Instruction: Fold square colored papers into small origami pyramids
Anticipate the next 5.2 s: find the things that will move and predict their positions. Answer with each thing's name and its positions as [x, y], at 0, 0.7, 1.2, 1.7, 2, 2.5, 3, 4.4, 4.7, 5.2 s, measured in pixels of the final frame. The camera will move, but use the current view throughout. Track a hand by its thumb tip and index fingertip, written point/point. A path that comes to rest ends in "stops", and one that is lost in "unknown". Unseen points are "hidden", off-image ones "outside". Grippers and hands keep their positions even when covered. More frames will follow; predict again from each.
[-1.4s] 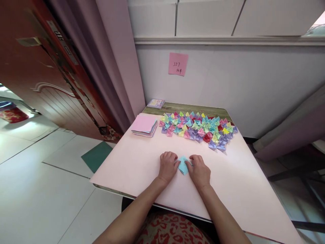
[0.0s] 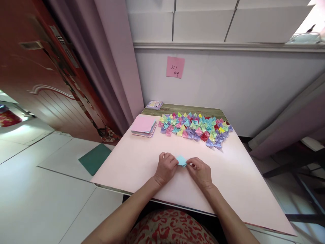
light blue origami paper: [181, 161] [181, 161] [179, 160] [178, 162] [185, 157] [183, 164] [189, 166] [184, 161] stops
left hand: [177, 163]/[179, 165] [178, 162]/[180, 163] [180, 175]/[183, 165] [178, 176]/[182, 168] [179, 162]/[178, 164] [184, 163]/[181, 167] [186, 160]/[185, 167] [184, 164]/[186, 167] [182, 163]/[186, 162] [179, 163]/[185, 157]
right hand: [189, 163]/[187, 163] [186, 162]/[187, 160] [184, 161]/[185, 159] [182, 163]/[184, 165] [185, 156]/[189, 160] [186, 160]/[186, 162] [190, 160]/[188, 167] [186, 168]/[188, 163] [189, 166]/[188, 160] [192, 163]/[190, 161]

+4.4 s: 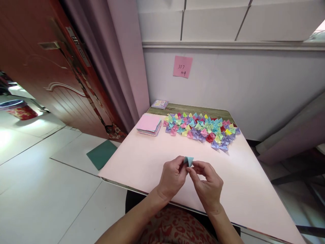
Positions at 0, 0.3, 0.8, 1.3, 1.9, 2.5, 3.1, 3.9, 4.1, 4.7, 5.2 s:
light blue origami paper: [189, 161] [190, 161] [191, 161] [193, 164] [190, 167] [191, 167] [189, 157] [188, 153] stops
left hand: [189, 165]/[191, 167] [187, 163]/[191, 162] [184, 163]/[190, 157] [190, 164]/[194, 158] [191, 163]/[192, 160] [191, 162]/[192, 159] [189, 156]/[191, 152] [185, 155]/[187, 154] [185, 155]/[187, 155] [185, 152]/[185, 152] [183, 151]/[185, 151]
right hand: [191, 168]/[193, 163] [194, 167]/[193, 161] [197, 164]/[195, 161] [200, 168]/[197, 161] [198, 165]/[198, 161] [207, 165]/[203, 162] [197, 159]/[195, 157] [193, 156]/[190, 155] [193, 156]/[191, 155] [192, 152]/[193, 155] [192, 152]/[193, 154]

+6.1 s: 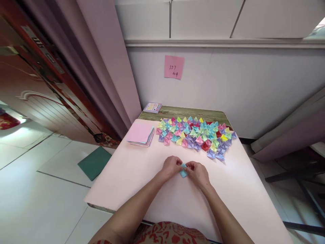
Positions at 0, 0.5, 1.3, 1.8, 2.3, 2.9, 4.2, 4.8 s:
light blue origami paper: [183, 171] [183, 161] [181, 167] [179, 168] [180, 166] [183, 165] [190, 162] [190, 162]
left hand: [181, 168]/[182, 165] [181, 165]/[184, 167] [177, 167]/[177, 168] [175, 168]/[177, 170] [179, 167]/[179, 168] [186, 168]/[182, 174] [192, 166]/[186, 166] [190, 165]/[185, 165]
right hand: [186, 168]/[185, 168] [189, 165]/[185, 165] [186, 167]/[185, 167] [182, 169]/[184, 168] [181, 168]/[185, 171] [187, 165]/[187, 169] [193, 164]/[192, 164] [193, 164]/[192, 164]

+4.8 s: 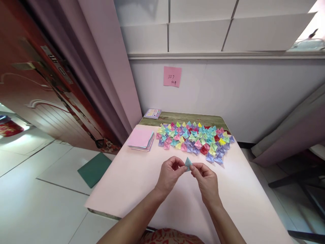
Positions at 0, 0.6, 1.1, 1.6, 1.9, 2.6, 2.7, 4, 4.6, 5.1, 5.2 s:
light blue origami paper: [188, 164] [189, 165] [188, 164] [188, 165] [189, 165] [186, 167] [186, 165] [188, 168] [189, 168] [186, 173] [185, 174]
left hand: [188, 167]/[184, 167] [192, 171]/[185, 170] [189, 169]/[185, 167] [189, 168]/[189, 167] [190, 168]/[190, 169] [191, 169]/[186, 164] [191, 169]/[184, 158] [191, 172]/[190, 171] [189, 169]/[191, 169] [185, 172]/[186, 177] [185, 174]/[185, 179]
right hand: [191, 166]/[190, 167] [192, 167]/[191, 166] [192, 166]/[190, 166] [193, 168]/[191, 166] [194, 169]/[193, 167] [191, 168]/[190, 168] [189, 168]/[189, 164] [192, 173]/[189, 164] [193, 171]/[191, 171] [190, 173]/[188, 174] [188, 175]/[186, 178]

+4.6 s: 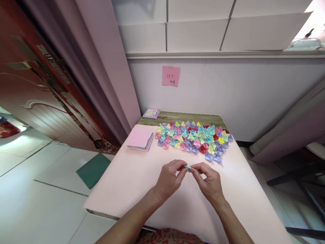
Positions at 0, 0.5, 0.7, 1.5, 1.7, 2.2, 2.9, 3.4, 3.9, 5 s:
light blue origami paper: [188, 167] [185, 172] [184, 173] [176, 176] [176, 176] [177, 169] [178, 171] [181, 174] [181, 174] [181, 171]
left hand: [188, 169]/[190, 168] [184, 171]/[185, 176] [184, 173]/[184, 178] [165, 167]/[169, 165] [170, 171]/[173, 171] [170, 170]/[172, 171] [173, 171]/[177, 171] [175, 173]/[182, 174] [180, 176]/[179, 177] [178, 172]/[180, 173]
right hand: [192, 170]/[190, 170] [189, 172]/[187, 173] [187, 174]/[186, 177] [193, 173]/[192, 173] [180, 180]/[182, 175] [198, 166]/[199, 164] [184, 170]/[182, 170] [188, 176]/[182, 173] [189, 180]/[183, 177] [183, 172]/[183, 174]

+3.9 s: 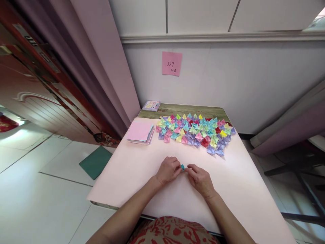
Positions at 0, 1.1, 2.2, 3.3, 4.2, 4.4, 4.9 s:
light blue origami paper: [182, 167] [182, 164] [180, 165] [189, 124] hidden hidden hidden
left hand: [181, 169]/[181, 170] [179, 165]/[181, 167] [175, 164]/[178, 165] [164, 158]/[166, 154] [163, 159]/[165, 153] [155, 151]/[155, 148] [145, 141]/[143, 137]
right hand: [190, 173]/[184, 170] [184, 165]/[184, 167] [185, 166]/[182, 162] [189, 125]/[188, 125] [188, 157]/[187, 158] [191, 166]/[190, 166] [191, 166]/[190, 165]

